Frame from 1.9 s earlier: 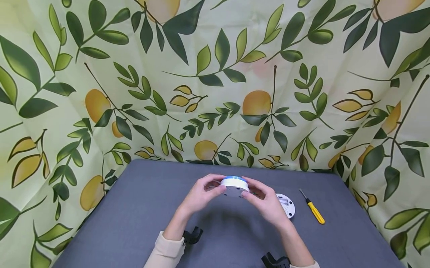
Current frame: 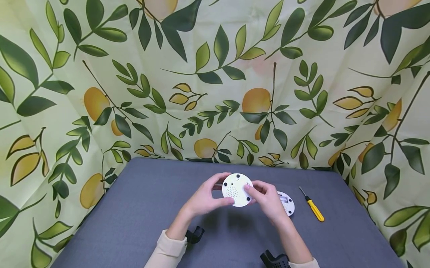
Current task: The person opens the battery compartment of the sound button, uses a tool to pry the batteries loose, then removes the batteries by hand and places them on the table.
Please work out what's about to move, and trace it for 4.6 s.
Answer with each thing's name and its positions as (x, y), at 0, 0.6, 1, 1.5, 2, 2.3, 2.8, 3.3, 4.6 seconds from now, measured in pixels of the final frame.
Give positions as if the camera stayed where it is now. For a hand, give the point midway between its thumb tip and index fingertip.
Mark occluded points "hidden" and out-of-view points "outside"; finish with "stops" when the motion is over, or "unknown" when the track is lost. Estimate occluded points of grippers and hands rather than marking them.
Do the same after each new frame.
round white and blue sound button: (237, 190) (235, 196) (234, 193) (236, 192) (236, 191) (237, 192) (236, 191) (233, 190) (216, 181)
small white battery cover: (245, 188) (243, 192) (241, 188) (244, 188) (244, 188) (244, 188) (244, 188) (242, 187) (239, 167)
left hand: (235, 189) (240, 198) (239, 195) (242, 194) (242, 194) (242, 195) (241, 194) (240, 193) (221, 184)
right hand: (246, 189) (243, 193) (242, 190) (246, 188) (243, 189) (243, 189) (244, 188) (244, 188) (247, 167)

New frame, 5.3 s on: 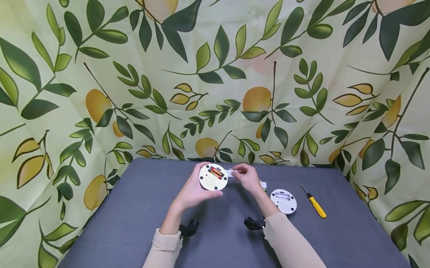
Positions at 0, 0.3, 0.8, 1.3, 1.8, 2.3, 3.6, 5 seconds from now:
small white battery cover: (230, 173) (229, 177) (228, 181) (229, 181) (232, 183) stops
right hand: (235, 172) (231, 177) (230, 180) (232, 180) (237, 175) (244, 178) (289, 194) (321, 204)

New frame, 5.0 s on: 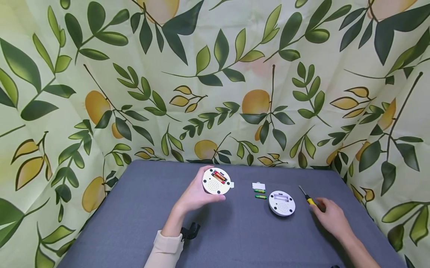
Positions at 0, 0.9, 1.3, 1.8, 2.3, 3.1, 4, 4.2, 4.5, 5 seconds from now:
yellow-handled screwdriver: (311, 203) (315, 202) (319, 200) (322, 197) (316, 192) (298, 182) (275, 177) (270, 177) (267, 179) (267, 182)
right hand: (319, 205) (325, 206) (327, 202) (325, 197) (320, 191) (298, 182) (276, 178) (271, 179) (267, 180) (267, 182)

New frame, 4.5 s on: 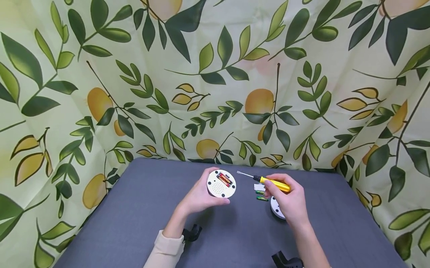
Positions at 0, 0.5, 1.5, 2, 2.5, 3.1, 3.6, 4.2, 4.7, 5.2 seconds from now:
yellow-handled screwdriver: (269, 182) (268, 185) (266, 188) (265, 187) (267, 186) (266, 188) (263, 189) (263, 189) (264, 187) (264, 183)
right hand: (269, 182) (269, 184) (269, 186) (267, 189) (270, 186) (269, 189) (266, 191) (267, 192) (268, 189) (268, 185)

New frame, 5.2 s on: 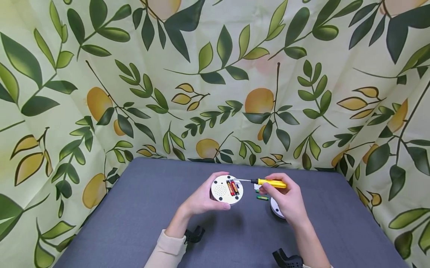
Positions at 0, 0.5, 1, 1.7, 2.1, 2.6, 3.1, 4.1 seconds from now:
round white and blue sound button: (227, 190) (229, 193) (231, 197) (233, 200) (231, 198) (228, 194) stops
yellow-handled screwdriver: (264, 182) (262, 184) (263, 188) (266, 190) (264, 187) (265, 184) (283, 188) (315, 195)
left hand: (232, 191) (234, 195) (236, 199) (238, 202) (236, 200) (233, 196) stops
right hand: (268, 184) (265, 186) (267, 189) (269, 189) (267, 187) (271, 185) (287, 190) (318, 195)

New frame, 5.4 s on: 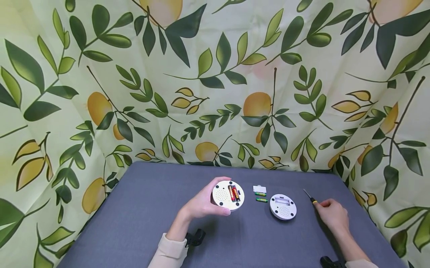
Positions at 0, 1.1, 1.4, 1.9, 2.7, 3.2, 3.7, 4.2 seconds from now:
right hand: (324, 206) (304, 190) (292, 190) (273, 190) (245, 198) (241, 199) (239, 199) (237, 200)

